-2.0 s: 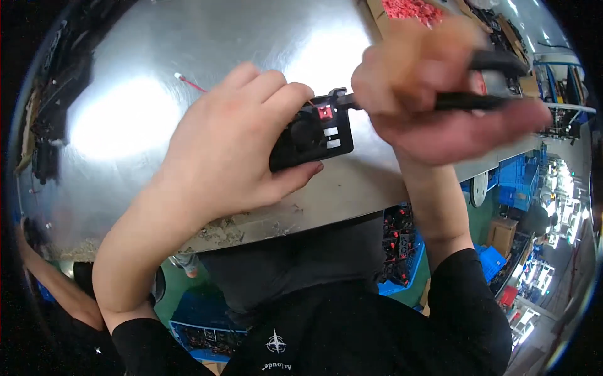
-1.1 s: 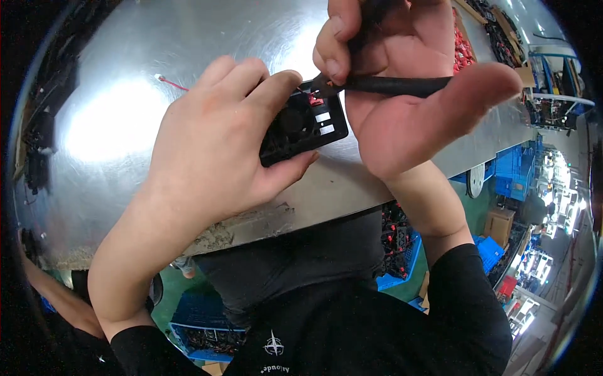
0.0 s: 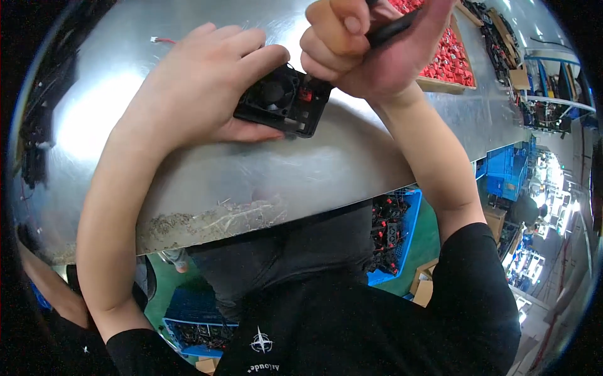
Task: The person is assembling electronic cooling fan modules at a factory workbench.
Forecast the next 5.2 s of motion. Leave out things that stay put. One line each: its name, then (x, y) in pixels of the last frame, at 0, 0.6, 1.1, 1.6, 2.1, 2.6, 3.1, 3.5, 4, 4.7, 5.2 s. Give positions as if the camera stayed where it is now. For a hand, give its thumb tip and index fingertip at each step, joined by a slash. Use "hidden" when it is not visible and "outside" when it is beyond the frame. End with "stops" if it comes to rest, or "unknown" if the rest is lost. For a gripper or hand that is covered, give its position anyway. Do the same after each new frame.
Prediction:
black dual-fan module: (269, 96) (271, 105) (290, 117) (293, 116) (292, 112) (286, 103) (280, 102) (274, 106) (287, 115) (293, 112) (299, 109)
black-handled cutting pliers: (382, 30) (363, 22) (388, 52) (386, 67) (391, 113) (393, 69) (369, 66) (333, 54) (312, 41) (405, 82) (376, 62)
left hand: (264, 119)/(278, 61) (275, 126)/(288, 65) (283, 144)/(275, 81) (287, 139)/(274, 81) (287, 140)/(268, 79) (289, 132)/(276, 71) (287, 129)/(281, 69) (259, 124)/(279, 69) (276, 126)/(266, 74) (291, 140)/(275, 78) (292, 139)/(272, 72)
right hand: outside/(354, 24) outside/(300, 47) (526, 123)/outside (516, 131)/(347, 15) (416, 141)/(347, 75) (517, 143)/(367, 9) (523, 126)/(310, 29) unknown

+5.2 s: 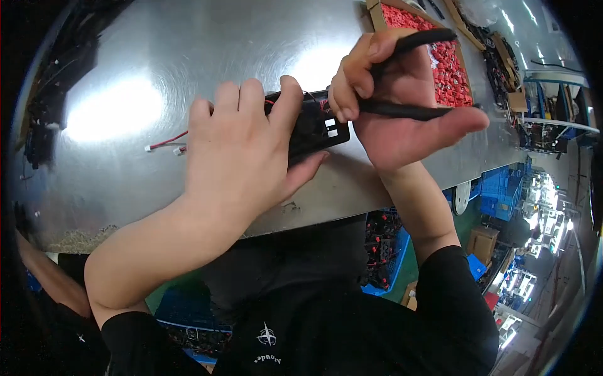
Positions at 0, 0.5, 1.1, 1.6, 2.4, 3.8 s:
black-handled cutting pliers: (386, 92) (379, 83) (379, 108) (393, 118) (378, 100) (387, 104)
left hand: (298, 153)/(287, 88) (309, 151)/(288, 91) stops
right hand: (503, 148)/(379, 47) (486, 72)/(389, 35) (464, 123)/(410, 74) (500, 201)/(402, 52) (496, 140)/(367, 50) (498, 144)/(370, 53)

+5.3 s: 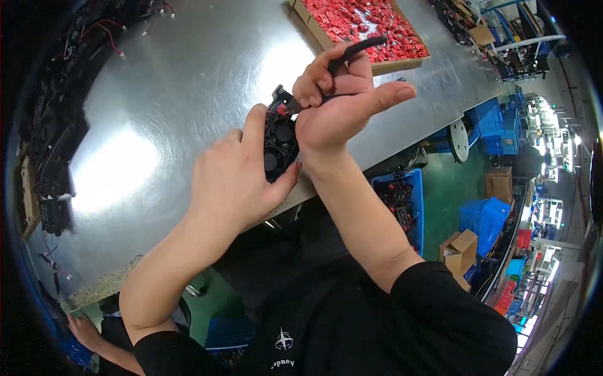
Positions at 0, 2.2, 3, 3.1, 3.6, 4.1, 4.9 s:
black dual-fan module: (280, 141) (275, 156) (308, 169) (307, 167) (353, 250) (387, 205) (437, 229)
black-handled cutting pliers: (330, 85) (336, 107) (367, 104) (370, 103) (389, 178) (392, 194) (396, 210)
left hand: (287, 165)/(258, 107) (273, 189)/(274, 128) (292, 188)/(270, 132) (296, 183)/(266, 132) (319, 267)/(322, 206) (437, 340)/(440, 279) unknown
right hand: (427, 97)/(325, 56) (443, 113)/(311, 83) (420, 129)/(342, 90) (418, 127)/(340, 85) (383, 191)/(366, 174) (402, 208)/(398, 205) (392, 209)/(393, 194)

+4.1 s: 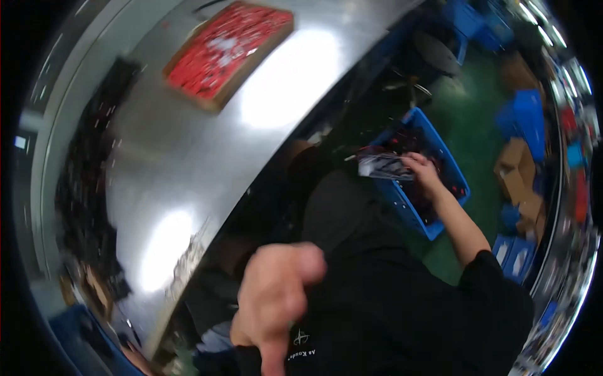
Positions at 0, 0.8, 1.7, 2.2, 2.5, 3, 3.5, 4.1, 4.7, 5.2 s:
black dual-fan module: (386, 166) (408, 173) hidden hidden hidden hidden hidden hidden hidden hidden
black-handled cutting pliers: (313, 169) (353, 176) (256, 134) (252, 139) (253, 133) (260, 122) (270, 117) stops
black dual-fan module: hidden hidden (105, 246) (90, 214) (105, 193) (137, 166) (131, 162) (152, 149) (163, 176) (173, 163)
small red connector: hidden hidden hidden hidden hidden hidden hidden (175, 124) (172, 161) (171, 147)
left hand: (334, 332)/(308, 252) outside (154, 234)/(143, 227) (92, 223)/(84, 223) (88, 199)/(90, 193) (122, 171)/(133, 152) (125, 168)/(117, 158) (153, 163)/(130, 162) (155, 164)/(151, 161) (176, 164)/(157, 153)
right hand: (401, 161)/(398, 160) (348, 177)/(332, 164) (259, 129)/(246, 116) (259, 132)/(245, 118) (255, 155)/(242, 112) (255, 113)/(240, 92) (256, 47)/(259, 39) (177, 126)/(173, 127) (178, 165)/(174, 165) (173, 148)/(172, 152)

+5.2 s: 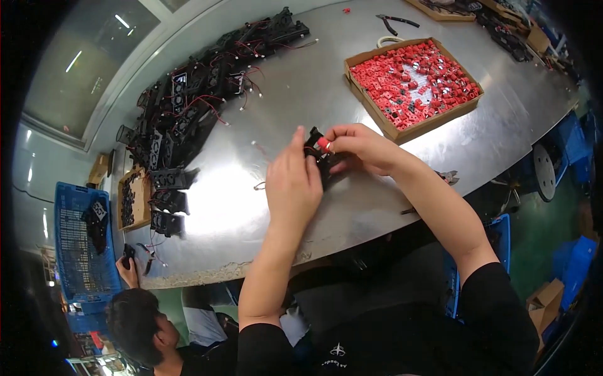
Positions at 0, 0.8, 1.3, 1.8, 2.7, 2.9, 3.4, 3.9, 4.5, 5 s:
black dual-fan module: (320, 162) (314, 171) (309, 161) (307, 159) (312, 174) (311, 174) (310, 179) (308, 179) (296, 178) (311, 177)
small red connector: (324, 144) (325, 130) (326, 136) (319, 141) (318, 138) (315, 138) (317, 146) (315, 146) (304, 158) (318, 162)
left hand: (319, 162)/(304, 139) (288, 149)/(323, 145) (304, 158)/(305, 138) (314, 167)/(304, 138) (297, 159)/(303, 134) (297, 158)/(301, 135) (300, 164)/(306, 142) (304, 165)/(307, 142) (310, 163)/(300, 154) (326, 174)/(330, 157)
right hand: (327, 147)/(320, 148) (326, 141)/(325, 124) (323, 144)/(324, 136) (319, 149)/(317, 140) (319, 146)/(316, 133) (320, 149)/(316, 133) (321, 158)/(318, 144) (321, 157)/(317, 144) (312, 171)/(305, 157) (443, 156)/(431, 151)

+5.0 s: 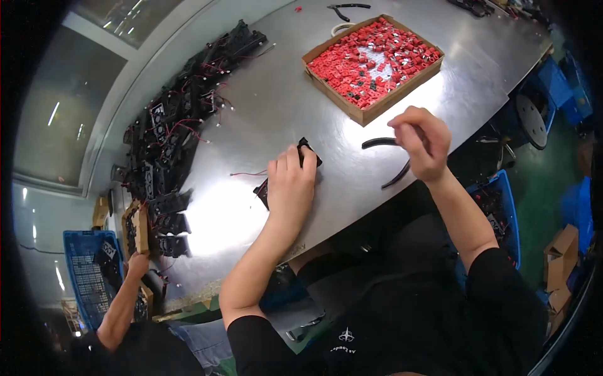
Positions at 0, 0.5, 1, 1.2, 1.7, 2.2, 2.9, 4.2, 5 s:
black-handled cutting pliers: (394, 155) (402, 153) (399, 193) (383, 164) (310, 138) (315, 90) (310, 116) stops
black dual-fan module: (290, 172) (293, 175) (315, 169) (317, 167) (316, 176) (308, 162) (310, 171) stops
small red connector: (292, 156) (306, 156) (319, 157) (318, 157) (316, 151) (313, 146) (316, 155) (318, 155) (320, 154)
left hand: (305, 166)/(305, 150) (318, 172)/(305, 150) (330, 177)/(312, 148) (332, 179)/(313, 149) (329, 184)/(309, 154) (316, 174)/(302, 147) (317, 183)/(306, 158) (320, 181)/(308, 156) (321, 180)/(309, 155)
right hand: (405, 123)/(392, 121) (427, 160)/(422, 141) (397, 206)/(381, 176) (384, 177)/(368, 138) (309, 139)/(288, 124) (303, 108)/(293, 80) (296, 106)/(293, 109) (360, 63)/(361, 58) (315, 107)/(314, 103)

